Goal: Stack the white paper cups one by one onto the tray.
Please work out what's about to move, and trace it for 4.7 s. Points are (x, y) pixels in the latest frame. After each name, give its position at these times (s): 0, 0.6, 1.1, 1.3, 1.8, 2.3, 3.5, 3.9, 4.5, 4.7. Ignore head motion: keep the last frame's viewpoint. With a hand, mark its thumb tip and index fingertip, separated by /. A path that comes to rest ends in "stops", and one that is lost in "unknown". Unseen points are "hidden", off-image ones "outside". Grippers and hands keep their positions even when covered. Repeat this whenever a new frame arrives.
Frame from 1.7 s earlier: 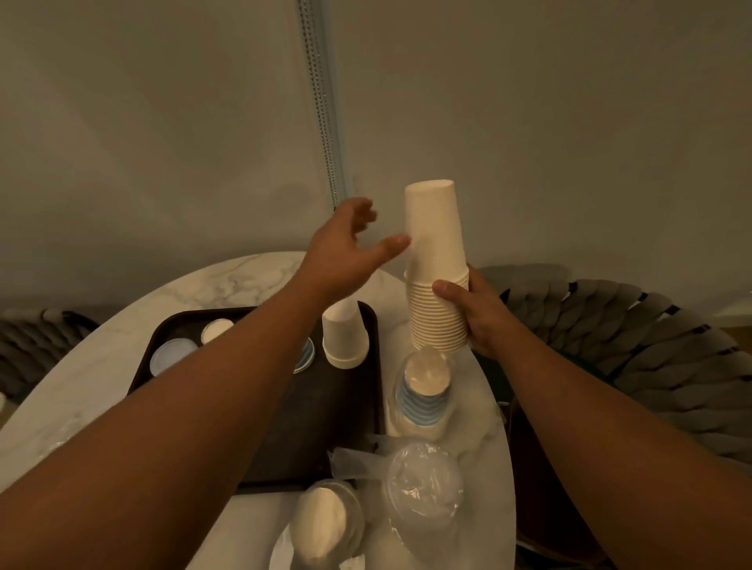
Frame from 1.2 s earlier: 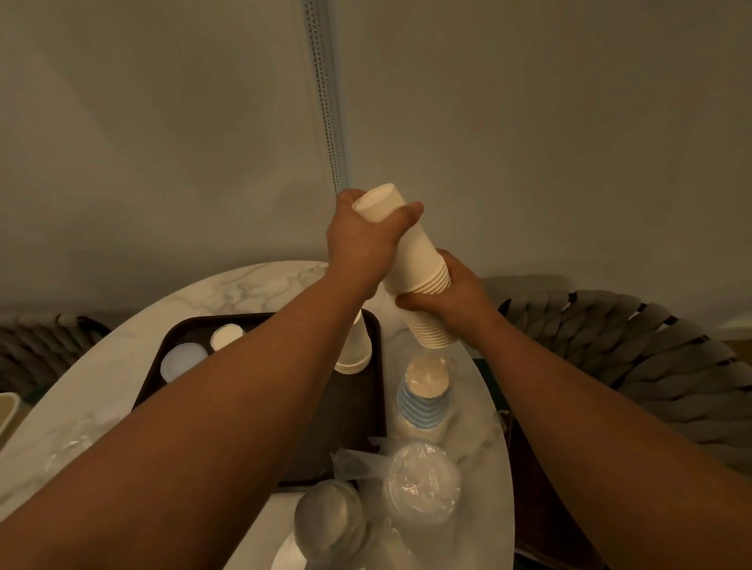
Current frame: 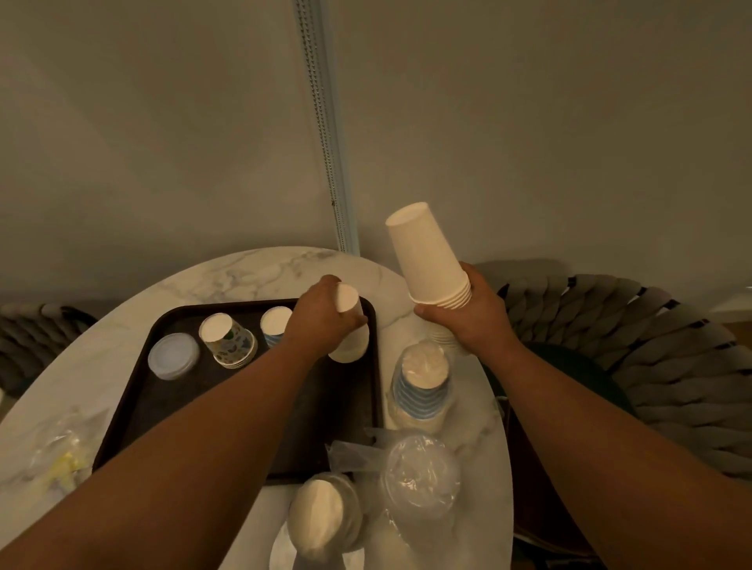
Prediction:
stack of white paper cups: (432, 276) (410, 272) (411, 269) (433, 268) (433, 273) (407, 277) (428, 270) (414, 274) (394, 267) (420, 263)
white paper cup: hidden (389, 218) (338, 182) (326, 221) (343, 310) (345, 328) hidden hidden hidden hidden
white paper cup: hidden hidden hidden hidden hidden (379, 228) (341, 308) (335, 316) stops
white paper cup: hidden hidden hidden hidden hidden hidden hidden (395, 225) (356, 231) (314, 189)
left hand: (366, 316)/(339, 280) (422, 197)/(382, 176) (360, 134)/(311, 140) (360, 200)/(312, 177) (372, 309)/(333, 280) (420, 211)/(376, 184) (369, 307)/(334, 277) (403, 229)/(364, 199) (382, 196)/(336, 202) (349, 163)/(292, 151)
right hand: (415, 311)/(444, 265) (388, 295)/(404, 248) (392, 299)/(419, 254) (415, 298)/(446, 263) (417, 310)/(443, 272) (384, 299)/(402, 256) (410, 304)/(439, 265) (398, 284)/(411, 260) (375, 296)/(400, 246) (400, 300)/(432, 260)

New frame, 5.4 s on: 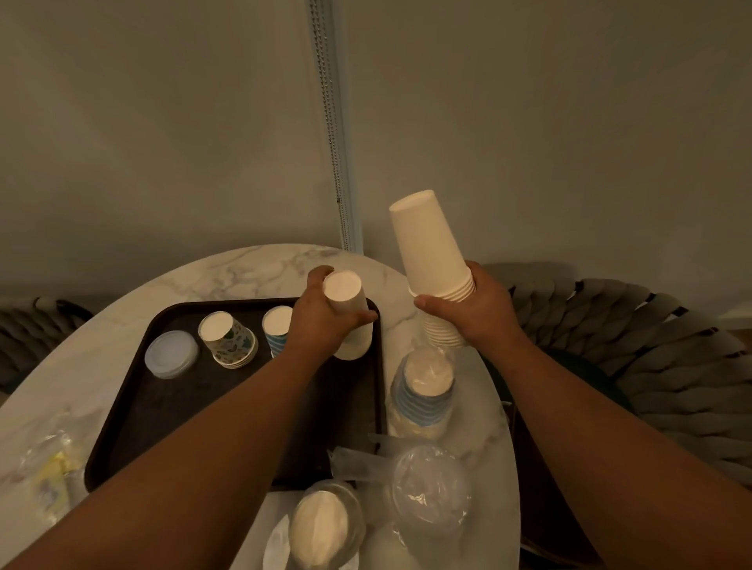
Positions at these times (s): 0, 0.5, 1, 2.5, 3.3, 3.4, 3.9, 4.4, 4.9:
stack of white paper cups: (432, 261) (404, 275) (400, 260) (439, 263) (401, 254) (401, 255) (439, 261) (431, 266) (404, 273)
white paper cup: (347, 306) (354, 325) hidden hidden hidden hidden hidden hidden hidden
white paper cup: hidden (384, 226) (367, 231) (348, 306) hidden hidden hidden hidden hidden
white paper cup: hidden hidden hidden hidden (369, 218) (361, 219) (341, 250) (350, 300) hidden
left hand: (375, 311)/(333, 267) (415, 209)/(375, 193) (373, 185)/(340, 200) (358, 259)/(299, 232) (393, 187)/(349, 197) (378, 182)/(336, 198) (371, 256)/(326, 217) (368, 286)/(344, 254) (405, 194)/(370, 187)
right hand: (416, 302)/(444, 268) (377, 302)/(396, 257) (373, 293)/(405, 249) (422, 293)/(447, 269) (373, 287)/(403, 241) (376, 292)/(405, 247) (423, 307)/(458, 271) (417, 308)/(449, 271) (377, 304)/(400, 259)

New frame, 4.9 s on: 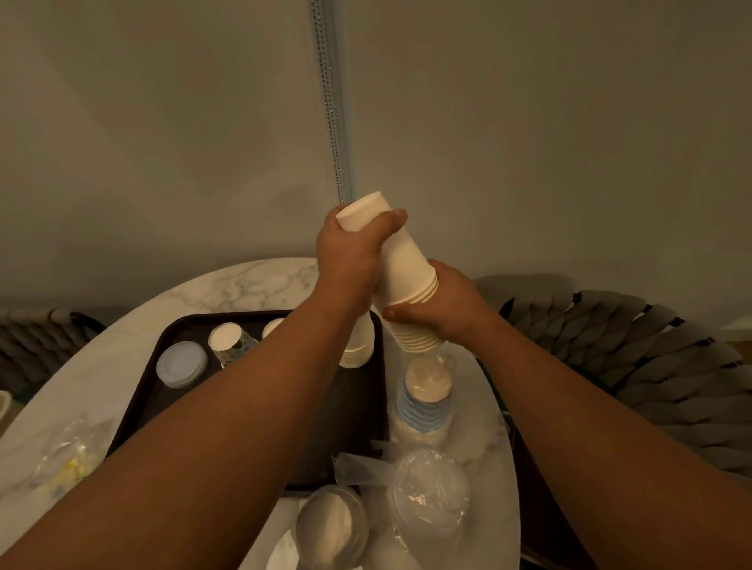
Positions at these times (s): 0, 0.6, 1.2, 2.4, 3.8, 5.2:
stack of white paper cups: (404, 286) (430, 271) (436, 278) (429, 271) (401, 274) (406, 261)
white paper cup: (385, 247) (340, 244) (351, 310) hidden hidden hidden
left hand: (404, 213)/(372, 206) (372, 229)/(325, 198) (369, 272)/(317, 245) (373, 256)/(327, 220) (389, 210)/(349, 208) (373, 222)/(353, 215)
right hand: (379, 315)/(401, 272) (414, 309)/(450, 273) (417, 313)/(447, 283) (411, 309)/(445, 275) (374, 304)/(406, 261) (412, 268)/(416, 248)

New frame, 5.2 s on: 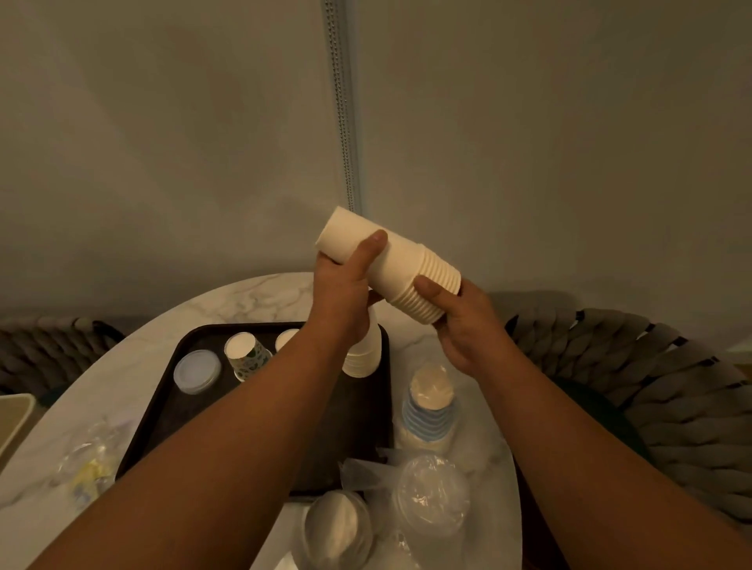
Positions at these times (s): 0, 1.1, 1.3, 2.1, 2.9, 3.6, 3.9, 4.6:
stack of white paper cups: (411, 276) (453, 277) (453, 278) (439, 277) (445, 282) (419, 267) (433, 266) (449, 272)
white paper cup: (367, 250) (357, 311) (357, 313) (357, 313) hidden hidden hidden hidden
white paper cup: hidden hidden hidden (369, 242) (356, 307) hidden hidden hidden
white paper cup: hidden hidden hidden hidden hidden (383, 246) (375, 235) (356, 303)
left hand: (381, 240)/(364, 234) (380, 325)/(346, 287) (371, 290)/(321, 260) (362, 208)/(347, 227) (380, 311)/(346, 277) (388, 220)/(369, 227) (378, 204)/(356, 222) (379, 303)/(334, 265)
right hand: (417, 282)/(421, 265) (470, 285)/(466, 268) (466, 283)/(466, 269) (428, 278)/(440, 257) (470, 286)/(463, 276) (425, 262)/(424, 246) (422, 262)/(425, 244) (471, 281)/(469, 265)

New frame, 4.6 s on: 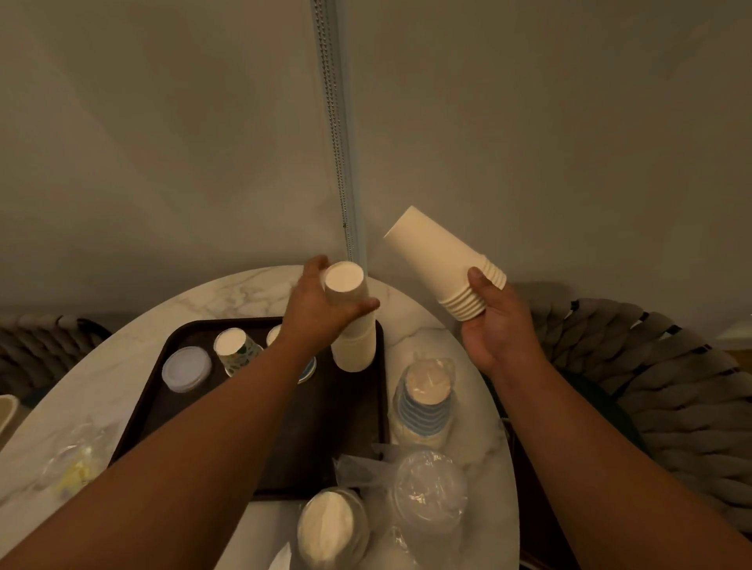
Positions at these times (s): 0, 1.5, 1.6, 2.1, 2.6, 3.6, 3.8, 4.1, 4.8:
stack of white paper cups: (445, 263) (395, 259) (418, 240) (438, 254) (415, 253) (435, 263) (432, 264) (404, 259) (396, 262)
white paper cup: hidden (317, 205) (304, 170) (348, 284) (354, 306) hidden hidden hidden hidden
white paper cup: hidden hidden hidden hidden (397, 234) (349, 289) (349, 297) stops
white paper cup: hidden hidden hidden hidden hidden hidden hidden (384, 244) (345, 230)
left hand: (373, 296)/(326, 257) (318, 162)/(303, 192) (306, 125)/(272, 150) (373, 287)/(337, 250) (372, 207)/(341, 206) (364, 283)/(337, 255) (369, 277)/(321, 240) (399, 238)/(375, 240) (369, 217)/(343, 224)
right hand: (467, 272)/(465, 256) (389, 297)/(420, 240) (408, 287)/(444, 247) (424, 293)/(465, 269) (412, 290)/(441, 255) (436, 296)/(471, 270) (428, 299)/(472, 271) (396, 295)/(443, 257) (405, 264)/(398, 254)

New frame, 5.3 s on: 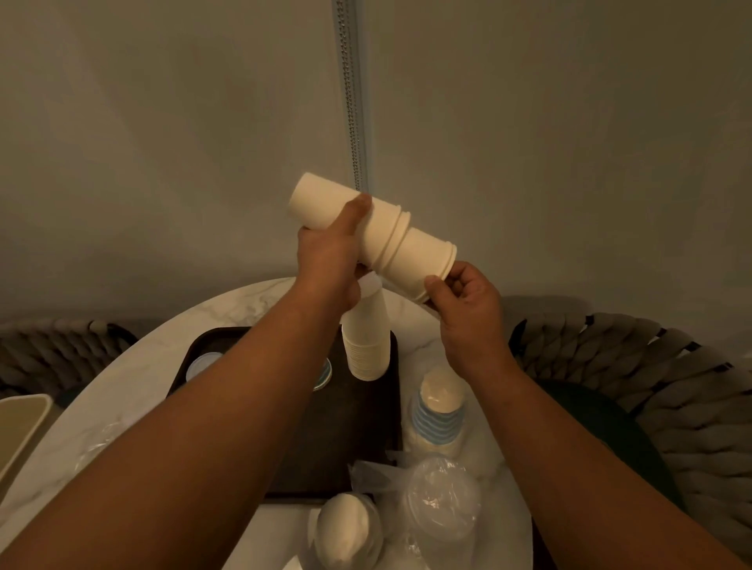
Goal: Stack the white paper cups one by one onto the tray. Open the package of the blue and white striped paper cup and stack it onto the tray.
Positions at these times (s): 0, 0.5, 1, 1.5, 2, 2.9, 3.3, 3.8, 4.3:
stack of white paper cups: (419, 263) (445, 262) (392, 227) (362, 265) (365, 298) stops
white paper cup: (348, 219) (360, 275) (369, 308) hidden hidden hidden hidden hidden hidden
left hand: (368, 199)/(339, 212) (387, 286)/(343, 252) (402, 221)/(368, 192) (380, 271)/(351, 230) (378, 308)/(355, 273) (329, 372)/(304, 333) (345, 500)/(337, 426) (455, 475)/(426, 417) (472, 403)/(443, 360)
right hand: (427, 279)/(429, 269) (465, 288)/(469, 279) (427, 262)/(425, 249) (360, 345)/(366, 296) (366, 351)/(373, 313) (371, 315)/(395, 286) (433, 414)/(435, 409) (523, 451)/(513, 443) (485, 428)/(479, 436)

